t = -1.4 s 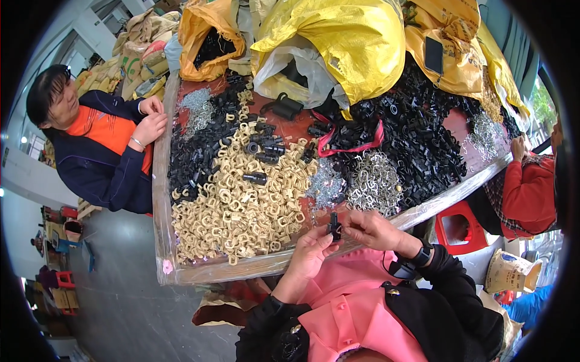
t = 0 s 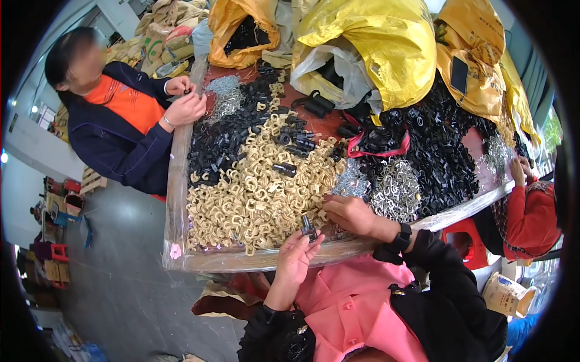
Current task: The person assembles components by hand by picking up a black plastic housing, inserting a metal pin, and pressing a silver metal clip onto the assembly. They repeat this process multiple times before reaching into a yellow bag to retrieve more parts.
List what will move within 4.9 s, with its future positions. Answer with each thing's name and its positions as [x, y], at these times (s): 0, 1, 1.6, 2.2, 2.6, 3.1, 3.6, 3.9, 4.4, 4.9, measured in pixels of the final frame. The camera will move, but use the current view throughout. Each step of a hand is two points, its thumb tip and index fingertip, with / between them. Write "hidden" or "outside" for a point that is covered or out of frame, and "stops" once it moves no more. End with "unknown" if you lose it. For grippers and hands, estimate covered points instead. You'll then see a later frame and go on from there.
small black plastic stem: [309, 229] [331, 229] [335, 230] [341, 235] [339, 232] [342, 232] [343, 237] [335, 236] [335, 231] [334, 231]
beige plastic clip: hidden [351, 226] [355, 230] [345, 239] [343, 239] [345, 236] [344, 242] [334, 241] [335, 236] [335, 236]
left hand: [305, 239]/[309, 229] [325, 237]/[331, 228] [329, 239]/[334, 229] [334, 242]/[339, 234] [332, 240]/[337, 234] [333, 235]/[339, 232] [337, 237]/[342, 235] [329, 236]/[338, 236] [328, 234]/[336, 231] [328, 235]/[335, 231]
right hand: [331, 216]/[328, 209] [349, 230]/[349, 224] [359, 227]/[358, 228] [349, 234]/[350, 234] [349, 237]/[352, 234] [351, 234]/[352, 232] [350, 235]/[353, 234] [391, 211]/[394, 207] [414, 197]/[417, 194] [416, 198]/[417, 195]

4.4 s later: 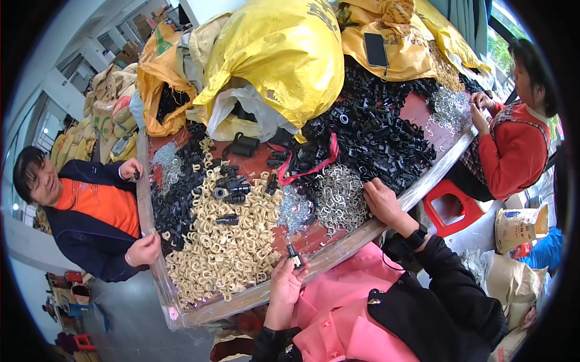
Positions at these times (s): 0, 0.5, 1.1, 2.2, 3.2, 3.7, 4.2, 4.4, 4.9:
small black plastic stem: [295, 256] [293, 256] [295, 256] [294, 254] hidden hidden [299, 247] [289, 246] [274, 258]
left hand: [289, 261]/[296, 256] [289, 262]/[295, 256] [291, 263]/[296, 256] [288, 260]/[297, 254] [305, 247]/[307, 239] [308, 244]/[318, 237] [289, 248]/[298, 242] [283, 250]/[289, 244] [269, 265]/[272, 256]
right hand: [366, 194]/[368, 190] [369, 194]/[368, 190] [379, 195]/[379, 191] [378, 199]/[383, 194] [320, 250]/[319, 242] [318, 252]/[314, 239] [361, 199]/[360, 188] [351, 188]/[348, 176] [254, 152]/[256, 146]

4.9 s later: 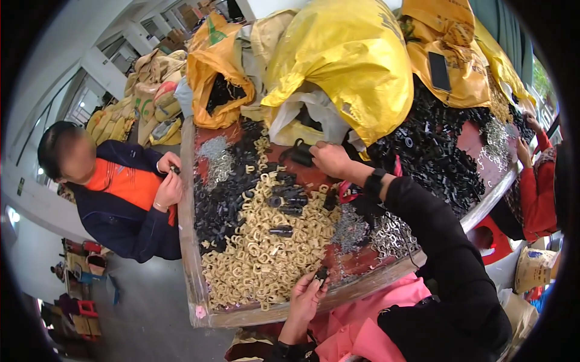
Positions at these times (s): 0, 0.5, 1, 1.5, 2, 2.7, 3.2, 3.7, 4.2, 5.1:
black cylindrical plastic housing: [305, 152] [309, 158] [352, 191] [344, 280] [346, 277] [354, 285] [362, 293] [368, 279] [362, 284] [361, 292]
left hand: [314, 280]/[318, 272] [315, 280]/[319, 271] [312, 275]/[315, 266] [332, 280]/[332, 270] [338, 276]/[338, 267] [321, 267]/[330, 256] [335, 259]/[355, 245] [365, 275]/[364, 262] [371, 286]/[364, 273] [367, 295]/[362, 279]
right hand: [314, 163]/[316, 156] [313, 168]/[315, 154] [351, 181]/[341, 182] [337, 270]/[332, 265] [340, 256]/[334, 254] [364, 297]/[336, 282] [368, 298]/[348, 289] [370, 298]/[362, 263] [365, 299]/[358, 263] [364, 300]/[351, 268]

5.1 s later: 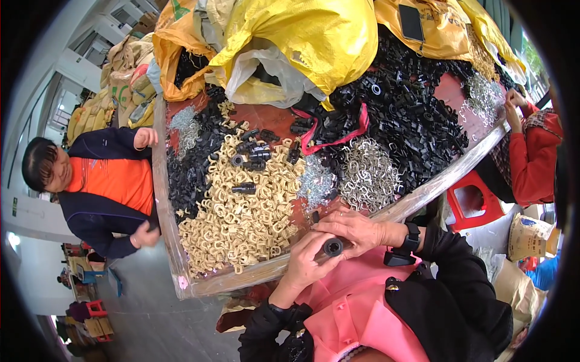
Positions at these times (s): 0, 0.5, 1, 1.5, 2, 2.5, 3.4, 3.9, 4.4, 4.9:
black cylindrical plastic housing: [330, 249] [326, 253] [322, 253] [352, 242] hidden hidden hidden hidden hidden hidden
large yellow woven sack: [306, 34] [306, 34] [306, 34] [306, 34] [306, 34] [306, 34] [299, 18] [294, 17] [289, 17] [281, 16]
left hand: [339, 253]/[332, 235] [337, 255]/[328, 237] [338, 259]/[319, 239] [348, 256]/[334, 233] [328, 236]/[326, 223] [296, 203]/[290, 191] [292, 226]/[287, 214] [296, 235]/[292, 224] [302, 238]/[299, 229] [300, 237]/[297, 227]
right hand: [338, 259]/[318, 223] [335, 259]/[312, 227] [333, 263]/[316, 232] [360, 252]/[343, 227] [432, 251]/[429, 231] [313, 146]/[303, 135] [284, 55]/[286, 46] [277, 84]/[281, 67] [269, 59]/[275, 45] [276, 75]/[273, 57]

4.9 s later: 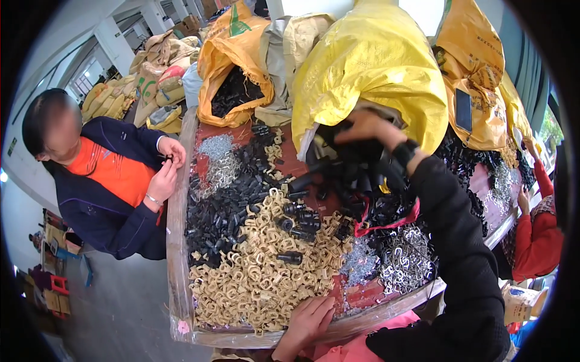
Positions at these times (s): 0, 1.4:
large yellow woven sack: [372, 77] [392, 74]
right hand: [343, 136]/[341, 113] [367, 177]/[362, 154]

